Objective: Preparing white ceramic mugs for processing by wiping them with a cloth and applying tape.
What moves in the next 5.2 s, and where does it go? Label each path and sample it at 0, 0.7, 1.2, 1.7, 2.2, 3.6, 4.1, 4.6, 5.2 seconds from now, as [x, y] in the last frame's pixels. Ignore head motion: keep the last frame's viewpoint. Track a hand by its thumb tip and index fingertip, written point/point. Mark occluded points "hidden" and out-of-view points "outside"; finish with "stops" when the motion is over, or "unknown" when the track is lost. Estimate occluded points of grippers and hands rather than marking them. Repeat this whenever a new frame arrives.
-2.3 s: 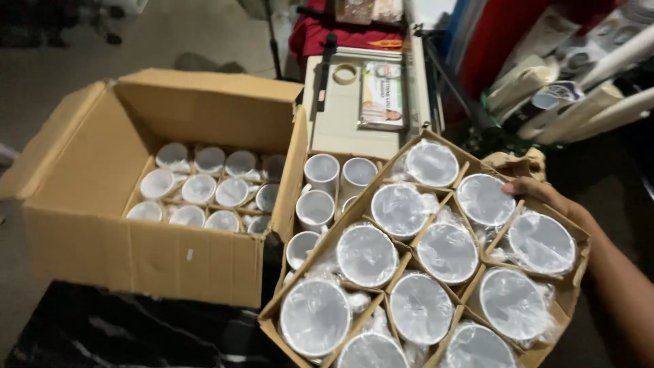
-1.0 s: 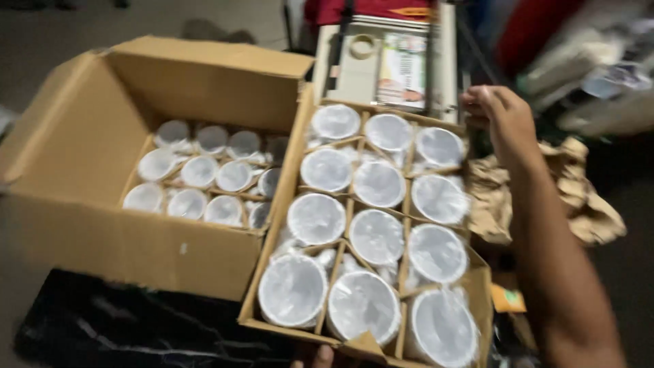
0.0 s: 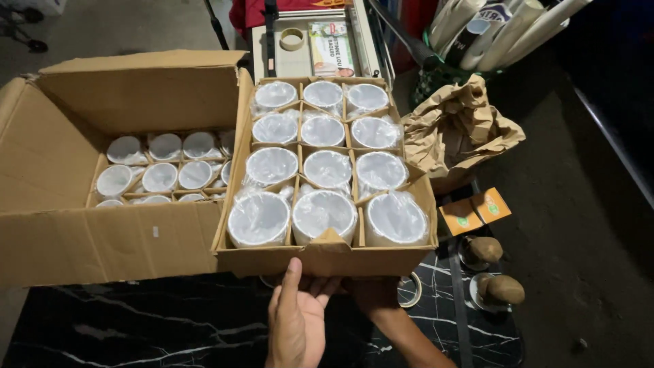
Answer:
white cloth: hidden [504, 312] [432, 263] [443, 255] stops
white ceramic mug: [395, 220] [390, 232] [389, 248] [388, 246] [387, 247] [360, 250] [360, 250] [381, 234] [411, 277]
clear plastic mug bag: [395, 215] [390, 227] [389, 242] [387, 240] [387, 240] [362, 243] [362, 243] [383, 226] [414, 267]
left hand: [293, 265]/[303, 247] [299, 273]/[311, 258] [302, 311]/[300, 306] [273, 308]/[267, 296] [281, 300]/[266, 286] [281, 301]/[277, 269] [281, 313]/[273, 275] [294, 319]/[282, 279] [371, 326]/[348, 251]
right hand: [347, 275]/[355, 260] [515, 301]/[502, 294] [438, 248]/[440, 235] [377, 289]/[396, 245] [385, 281]/[383, 268] unknown

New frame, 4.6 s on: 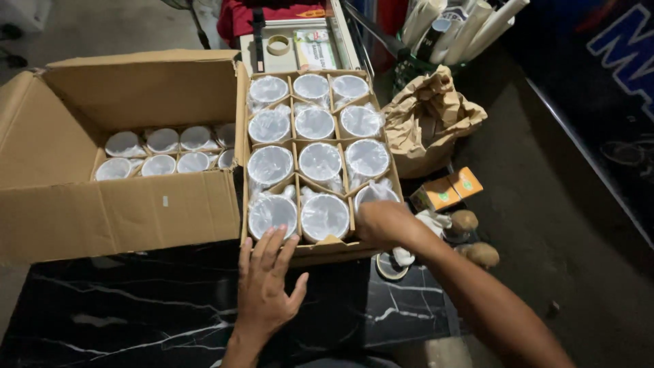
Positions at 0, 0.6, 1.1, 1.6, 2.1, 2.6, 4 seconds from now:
white ceramic mug: [376, 202] [407, 228] [405, 239] [399, 243] [445, 230] [483, 210] [432, 242]
clear plastic mug bag: [377, 195] [407, 219] [404, 230] [385, 231] [401, 225] [385, 216] [396, 198]
left hand: [305, 274]/[295, 234] [378, 251]/[352, 204] [380, 223]/[380, 206] [341, 200]/[339, 195] [372, 240]/[346, 194] [373, 212]/[358, 206] [425, 269]/[412, 213]
right hand: [362, 232]/[371, 224] [420, 269]/[415, 256] [433, 256]/[395, 236] [435, 275]/[395, 250] [458, 256]/[444, 233] [494, 247]/[490, 226] [430, 280]/[427, 259]

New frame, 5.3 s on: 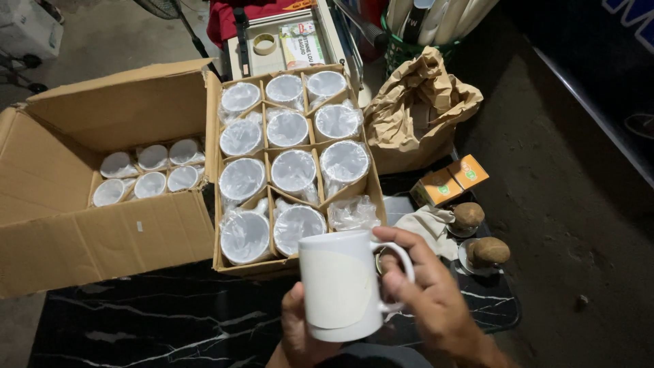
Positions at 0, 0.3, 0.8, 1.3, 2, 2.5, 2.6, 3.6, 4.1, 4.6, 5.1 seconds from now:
white ceramic mug: [342, 284] [340, 289] [331, 291] [330, 293] [328, 288] [334, 290] [334, 290] [344, 290] [348, 282] [327, 276] [315, 265]
left hand: [292, 286]/[344, 262] [314, 309]/[355, 265] [324, 334]/[336, 274] [329, 339]/[335, 279] [318, 322]/[345, 265] [325, 322]/[342, 278] [327, 323]/[344, 275] [316, 302]/[350, 267] [346, 299]/[347, 255] [300, 287]/[346, 247] [280, 281]/[346, 242]
right hand: [386, 275]/[376, 234] [388, 274]/[386, 238] [371, 303]/[368, 279] [369, 304]/[371, 290] [382, 288]/[382, 278] [374, 295]/[377, 289] [374, 296]/[378, 290] [395, 272]/[414, 218] [395, 277]/[409, 240] [414, 272]/[437, 215] [351, 309]/[392, 240]

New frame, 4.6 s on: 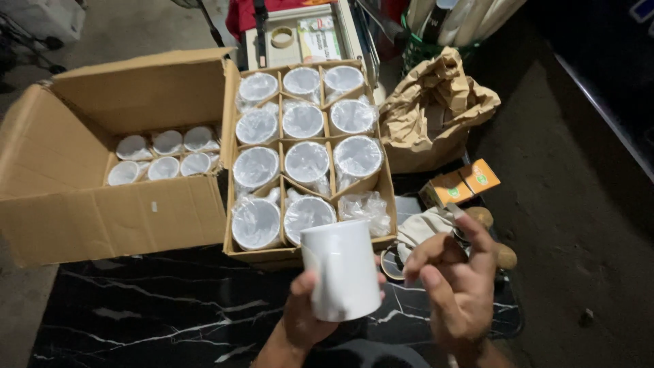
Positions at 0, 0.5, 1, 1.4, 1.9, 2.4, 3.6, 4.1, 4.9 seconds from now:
white ceramic mug: [340, 270] [329, 258] [325, 263] [324, 265] [326, 268] [299, 282] [309, 277] [316, 279] [324, 282]
left hand: [315, 277]/[359, 243] [296, 270]/[360, 238] [301, 249]/[372, 240] [276, 260]/[365, 231] [287, 274]/[352, 247] [262, 273]/[346, 238] [270, 287]/[347, 225] [278, 288]/[340, 231] [289, 285]/[348, 256]
right hand: [428, 269]/[455, 215] [362, 304]/[409, 237] [351, 320]/[360, 272] [351, 323]/[359, 275] [367, 288]/[408, 239] [399, 244]/[398, 235] [367, 277]/[368, 257] [354, 288]/[343, 271] [363, 283]/[362, 267]

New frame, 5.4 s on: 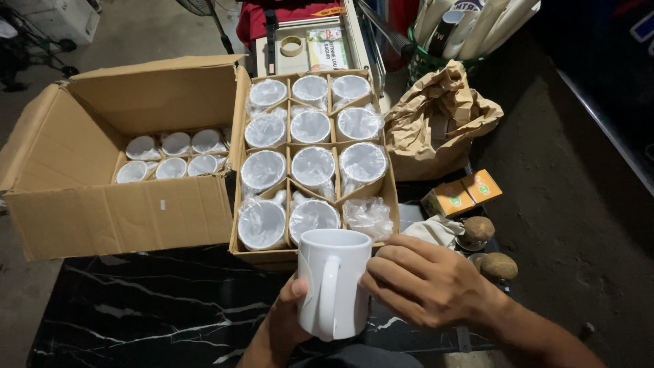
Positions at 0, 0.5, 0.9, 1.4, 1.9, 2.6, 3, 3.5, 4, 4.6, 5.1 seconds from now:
white ceramic mug: [333, 283] [335, 285] [319, 274] [325, 269] [354, 265] [359, 237] [364, 240] [368, 238] [370, 239] [367, 243] [364, 246]
left hand: [298, 282]/[350, 256] [292, 278]/[356, 256] [276, 272]/[360, 242] [284, 281]/[328, 257] [314, 296]/[328, 259] [336, 254]/[328, 219] [320, 240]/[332, 220] [329, 242]/[340, 222] [340, 248]/[348, 223] [315, 251]/[344, 226] [353, 263]/[341, 228]
right hand: [377, 290]/[362, 274] [375, 286]/[381, 273] [410, 289]/[429, 261] [370, 302]/[351, 266] [393, 311]/[373, 268] [362, 288]/[395, 238] [355, 298]/[387, 238] [376, 272]/[385, 241] [371, 279]/[378, 249] [370, 279]/[367, 251] [373, 285]/[366, 259]

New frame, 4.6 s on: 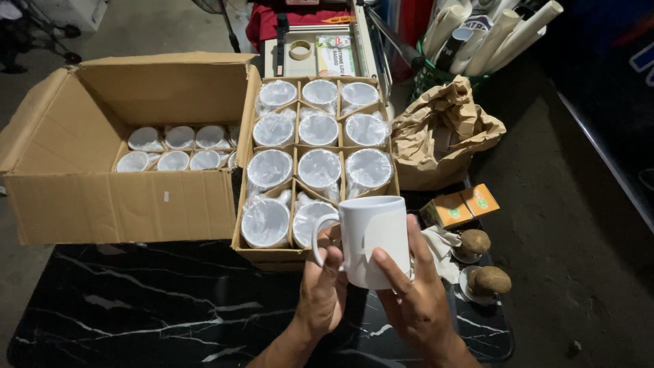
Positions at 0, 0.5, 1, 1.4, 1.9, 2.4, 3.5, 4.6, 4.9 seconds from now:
white ceramic mug: [374, 242] [371, 246] [371, 247] [368, 250] [387, 252] [386, 236] [372, 256] [366, 255] [358, 266]
left hand: [324, 246]/[351, 226] [360, 260]/[349, 227] [349, 253]/[347, 227] [348, 265]/[344, 226] [355, 272]/[346, 212] [344, 253]/[349, 224] [368, 278]/[373, 235] [380, 272]/[364, 229] [363, 292]/[364, 240]
right hand: [374, 279]/[375, 250] [376, 285]/[373, 258] [367, 286]/[370, 257] [399, 292]/[403, 234] [375, 297]/[419, 235] [356, 264]/[428, 240] [425, 233]/[413, 241] [416, 237]/[406, 243] [410, 272]/[398, 264]

